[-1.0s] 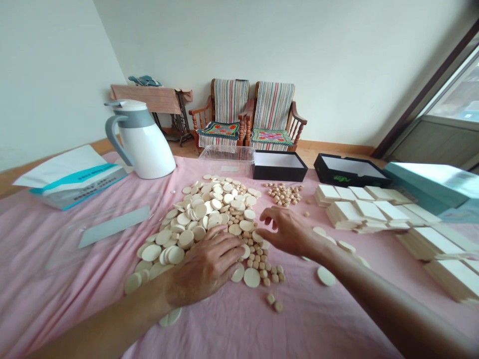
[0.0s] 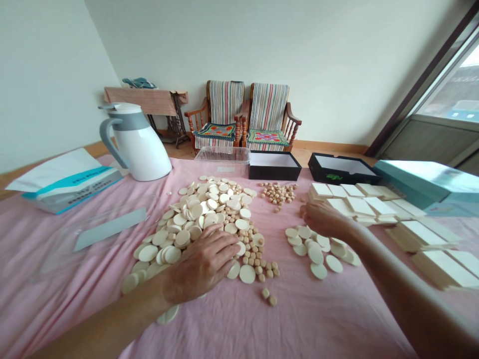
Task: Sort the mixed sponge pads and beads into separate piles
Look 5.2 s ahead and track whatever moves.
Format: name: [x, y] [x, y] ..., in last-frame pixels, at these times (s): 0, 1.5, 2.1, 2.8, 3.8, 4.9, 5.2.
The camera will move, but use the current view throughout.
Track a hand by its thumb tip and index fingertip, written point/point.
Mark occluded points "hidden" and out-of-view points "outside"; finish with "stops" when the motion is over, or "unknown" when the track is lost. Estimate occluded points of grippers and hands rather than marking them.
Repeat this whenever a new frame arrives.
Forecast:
round cream sponge pad: [250, 192] [250, 192] [256, 205] [264, 223] [293, 224] hidden hidden

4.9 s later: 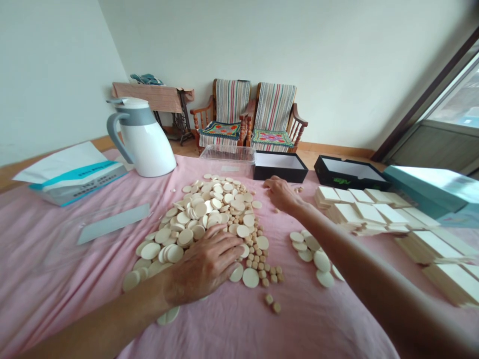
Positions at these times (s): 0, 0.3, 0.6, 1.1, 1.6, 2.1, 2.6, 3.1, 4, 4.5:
right hand: [272, 190]/[264, 189] [258, 194]/[253, 195] [280, 184]/[275, 183] [267, 231]/[262, 231] [290, 192]/[286, 191] [264, 222]/[259, 220] [284, 200]/[282, 197] [266, 220]/[261, 219] [264, 235]/[259, 232] [288, 201]/[281, 200]

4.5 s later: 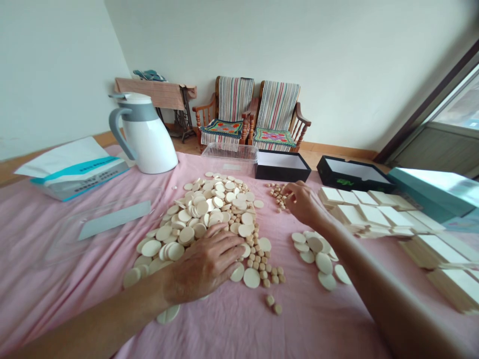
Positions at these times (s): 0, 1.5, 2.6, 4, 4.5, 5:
round cream sponge pad: [258, 203] [258, 203] [310, 227] hidden hidden hidden
round cream sponge pad: [264, 244] [264, 244] [264, 244] [285, 248] stops
left hand: [240, 261]/[250, 255] [239, 260]/[250, 254] [240, 260]/[252, 254] [284, 236]/[293, 236] [261, 218]/[259, 222] [267, 243]/[268, 241]
right hand: [290, 201]/[283, 199] [304, 207]/[297, 214] [311, 228]/[300, 225] [335, 241]/[328, 243] [332, 241]/[325, 244] [331, 241]/[325, 245]

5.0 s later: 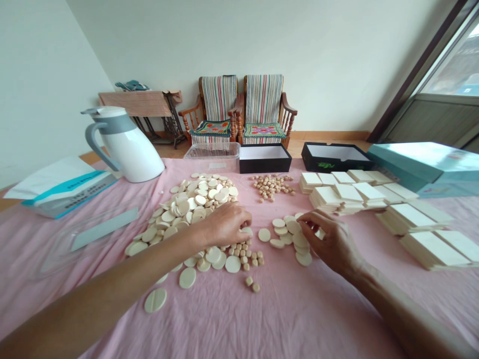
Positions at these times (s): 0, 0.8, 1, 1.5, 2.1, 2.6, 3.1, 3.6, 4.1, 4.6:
round cream sponge pad: [246, 233] [276, 248] [276, 248] [276, 248] [276, 248] hidden hidden hidden hidden hidden
small tan bead: hidden hidden [260, 255] [258, 248] [270, 194] hidden hidden hidden hidden hidden
left hand: [247, 232]/[248, 230] [261, 235]/[267, 233] [256, 250]/[261, 257] [251, 250]/[257, 256] [268, 199]/[275, 197] [231, 232]/[236, 232] [228, 240]/[229, 244] [228, 240]/[233, 240] stops
right hand: [303, 222]/[299, 226] [303, 222]/[299, 225] [303, 223]/[298, 227] [304, 223]/[298, 226] [304, 222]/[299, 226] [278, 249]/[269, 251] [264, 245]/[262, 251] [267, 228]/[263, 232] [264, 252]/[254, 252] [271, 223]/[263, 224]

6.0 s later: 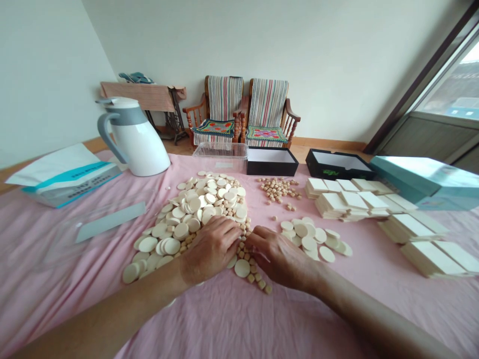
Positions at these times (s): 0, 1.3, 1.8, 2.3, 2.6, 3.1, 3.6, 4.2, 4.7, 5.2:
round cream sponge pad: hidden hidden hidden [239, 191] [259, 201] [273, 233] stops
square cream sponge pad: hidden hidden hidden hidden hidden hidden hidden [262, 212] [270, 239] [307, 198]
left hand: [240, 238]/[246, 237] [241, 238]/[246, 239] [234, 231]/[237, 235] stops
right hand: [257, 252]/[250, 255] [299, 212]/[286, 209] [266, 211]/[256, 206] [241, 191]/[236, 189] [260, 199]/[254, 200] [249, 207]/[245, 204] [243, 205]/[245, 205] [273, 209]/[271, 205] [281, 251]/[265, 226] [306, 209]/[299, 189]

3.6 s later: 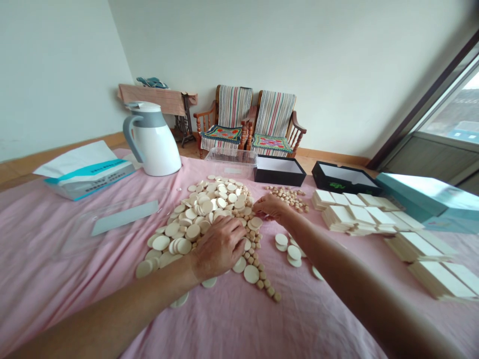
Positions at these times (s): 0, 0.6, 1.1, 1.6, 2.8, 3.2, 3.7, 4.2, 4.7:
square cream sponge pad: hidden [272, 219] [280, 246] [316, 208] hidden hidden hidden hidden hidden
right hand: [253, 210]/[255, 211] [283, 217]/[281, 212] [291, 259]/[275, 232] [316, 219]/[309, 199] [283, 212]/[276, 212] [268, 203]/[262, 203] [282, 193]/[276, 192] [261, 217]/[256, 216] [261, 205]/[258, 204]

